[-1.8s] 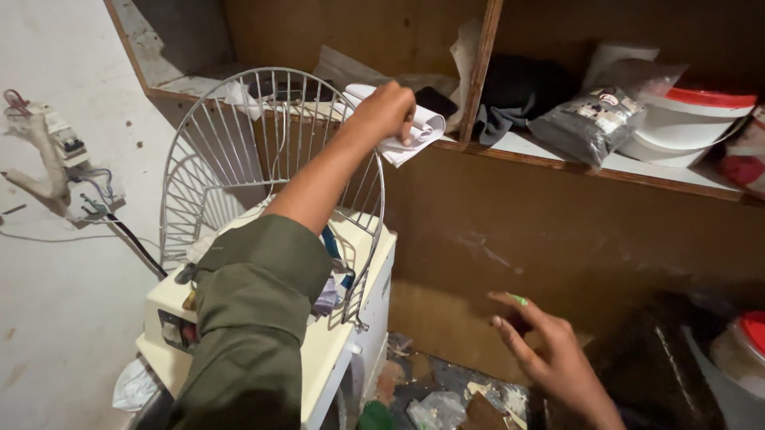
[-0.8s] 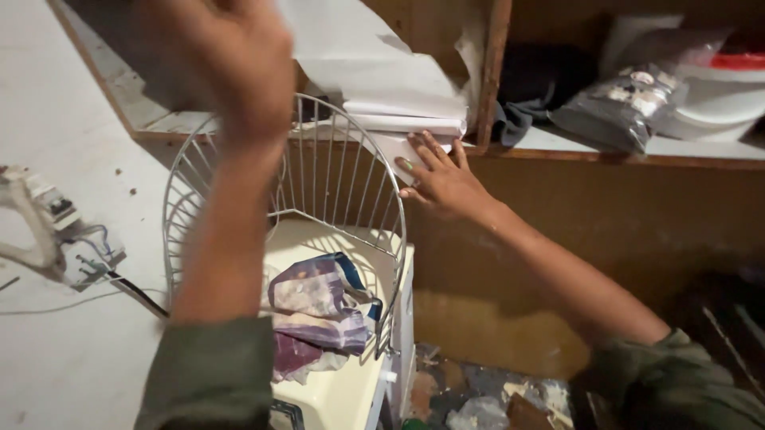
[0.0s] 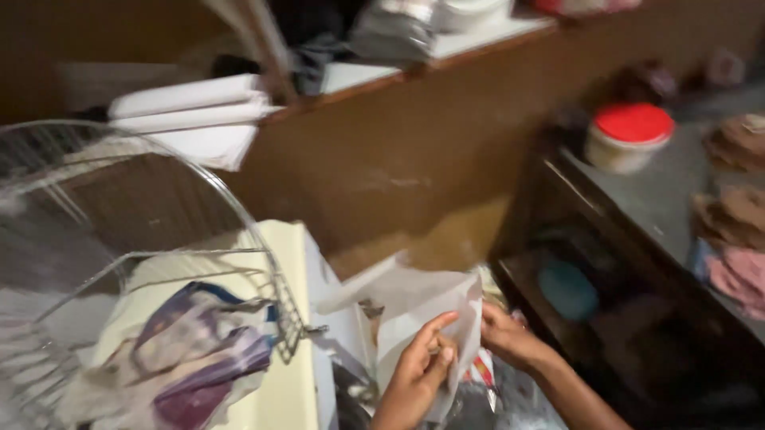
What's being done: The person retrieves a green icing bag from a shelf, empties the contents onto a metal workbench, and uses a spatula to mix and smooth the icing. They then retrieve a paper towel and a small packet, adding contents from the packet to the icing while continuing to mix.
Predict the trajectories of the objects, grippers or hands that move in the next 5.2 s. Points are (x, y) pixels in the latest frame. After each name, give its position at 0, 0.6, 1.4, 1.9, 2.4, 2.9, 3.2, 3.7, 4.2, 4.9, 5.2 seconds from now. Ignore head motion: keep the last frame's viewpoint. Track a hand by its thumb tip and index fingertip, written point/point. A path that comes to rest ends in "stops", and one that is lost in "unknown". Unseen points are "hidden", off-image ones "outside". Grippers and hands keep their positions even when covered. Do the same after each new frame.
white paper sheet: (418, 311) (560, 383) (729, 307) (669, 271) (636, 297) outside outside outside outside outside outside
left hand: (453, 351)/(456, 318) (572, 315)/(566, 291) (723, 280)/(702, 266) (674, 220)/(659, 214) (581, 247)/(575, 242) (706, 320)/(706, 314) outside outside outside outside outside
right hand: (460, 316)/(449, 298) (629, 377)/(629, 376) outside (762, 348)/(755, 350) (751, 348)/(739, 337) outside outside outside outside outside outside

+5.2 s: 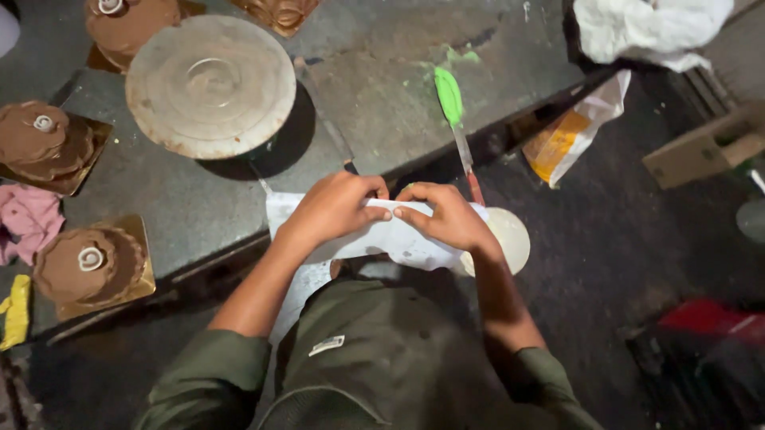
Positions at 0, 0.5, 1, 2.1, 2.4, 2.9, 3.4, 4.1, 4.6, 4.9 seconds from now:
white paper sheet: (382, 236) (343, 161) (251, 72) (268, 65) (243, 62) (229, 82) stops
small red and white packet: outside outside outside outside outside outside (422, 46) (394, 50) (425, 9) (455, 14)
icing spatula with red-brown handle: (461, 143) (461, 143) (461, 143) (461, 143) (461, 143) (461, 143) (461, 143) (469, 123) (455, 105) (470, 92)
left hand: (386, 216)/(379, 200) (327, 147)/(322, 142) (208, 84)/(190, 88) (231, 99)/(209, 88) (213, 82)/(188, 69) (199, 7)/outside (441, 64)/(401, 43) (406, 69)/(382, 30) (422, 50)/(408, 1) (440, 45)/(437, 12)
right hand: (397, 214)/(399, 203) (425, 128)/(430, 122) (378, 51)/(375, 46) outside outside outside (495, 35)/(490, 29) (472, 129)/(468, 130) (462, 125)/(460, 130) (482, 129)/(481, 123)

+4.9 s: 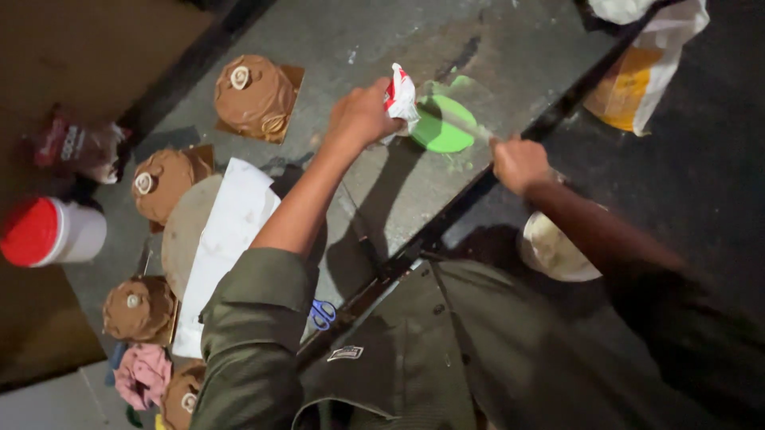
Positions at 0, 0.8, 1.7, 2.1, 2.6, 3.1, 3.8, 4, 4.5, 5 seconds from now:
white paper sheet: (225, 239) (225, 239) (225, 239) (225, 239) (225, 239) (225, 239) (225, 239) (225, 239) (239, 259) (275, 275)
small red and white packet: (400, 100) (437, 61) (414, 23) (412, 15) (405, 39) (312, 58) (179, 27) (176, 32) (168, 45) (160, 59)
icing spatula with red-brown handle: (469, 127) (518, 141) (507, 130) (511, 128) (519, 114) (524, 113) (506, 103) (504, 87) (462, 83) (445, 102)
left hand: (403, 124)/(389, 90) (428, 81)/(434, 53) (399, 39)/(409, 19) (406, 30)/(413, 6) (399, 48)/(411, 29) (314, 54)/(304, 37) (169, 28)/(172, 26) unknown
right hand: (495, 162)/(493, 153) (533, 179)/(526, 179) (530, 171)/(524, 166) (535, 171)/(528, 165) (548, 152)/(541, 147) (555, 150)/(548, 147) (534, 136)/(531, 131) (533, 124)/(530, 117) (506, 116)/(502, 111) (492, 140)/(481, 132)

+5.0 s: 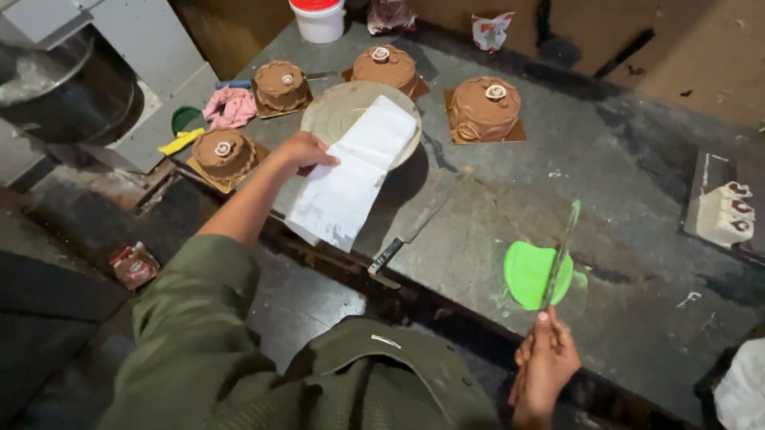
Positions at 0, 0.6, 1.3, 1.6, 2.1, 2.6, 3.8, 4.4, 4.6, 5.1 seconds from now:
white paper sheet: (353, 173) (312, 61) (349, 119) (346, 113) (295, 146) stops
icing spatula with red-brown handle: (559, 263) (525, 235) (526, 277) (547, 339) (517, 308) (515, 300) (547, 291) (526, 284) (539, 287) (534, 294)
left hand: (340, 161)/(329, 153) (281, 51)/(288, 28) (344, 90)/(344, 88) (336, 109)/(327, 79) (391, 214)/(396, 197) (379, 215)/(378, 205) (383, 215)/(379, 205) (383, 219)/(380, 208) (381, 214)/(378, 202) (378, 215)/(375, 204)
right hand: (544, 319)/(546, 308) (506, 276)/(511, 268) (486, 319)/(503, 318) (501, 367)/(521, 364) (475, 342)/(496, 336) (495, 329)/(504, 331) (534, 323)/(541, 319) (518, 322)/(520, 321) (519, 323)/(526, 320) (540, 336)/(548, 336)

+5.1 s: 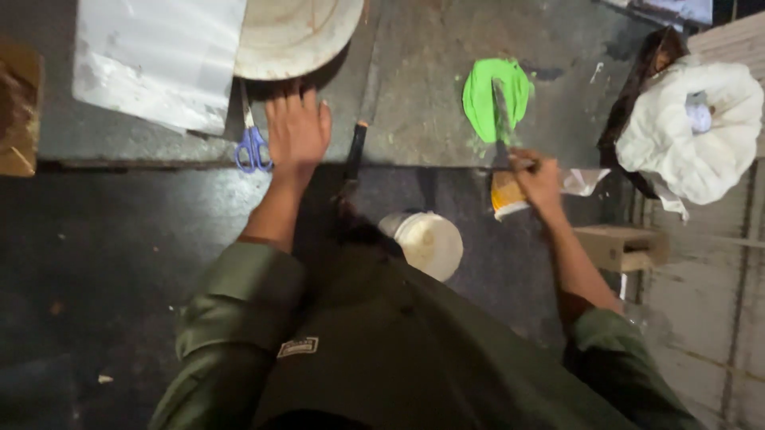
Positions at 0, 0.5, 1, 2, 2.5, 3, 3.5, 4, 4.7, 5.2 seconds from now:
icing spatula with red-brown handle: (503, 123) (516, 132) (518, 106) (489, 123) (535, 118) (504, 122) (522, 118) (521, 123) (546, 151) (497, 103)
right hand: (521, 163)/(522, 158) (513, 166)/(516, 159) (509, 149)/(508, 141) (472, 167)/(481, 147) (522, 158)/(518, 167) (513, 155)/(514, 151) (536, 157)/(534, 164) (518, 154)/(522, 150) (536, 190)/(544, 176) (501, 150)/(508, 130)

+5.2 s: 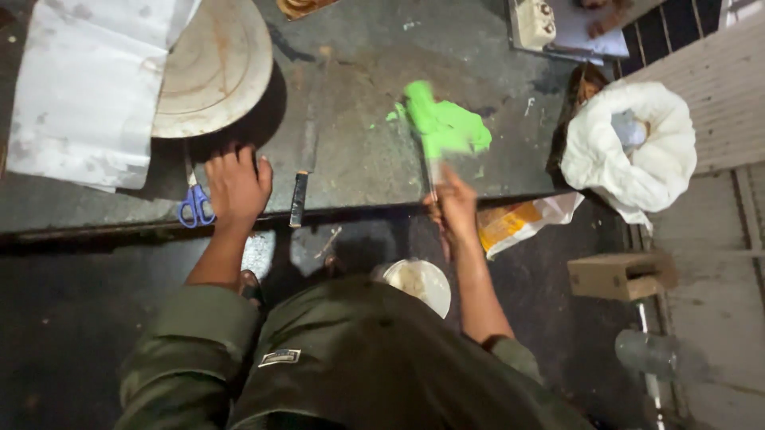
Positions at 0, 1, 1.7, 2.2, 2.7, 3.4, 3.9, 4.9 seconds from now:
icing spatula with red-brown handle: (428, 141) (436, 146) (478, 152) (389, 163) (428, 176) (445, 163) (466, 158) (502, 182)
right hand: (440, 182)/(444, 164) (450, 190)/(456, 170) (471, 183)/(473, 179) (408, 198)/(408, 180) (445, 205)/(446, 204) (466, 189)/(465, 186) (467, 189)/(468, 191) (498, 218)/(503, 203)

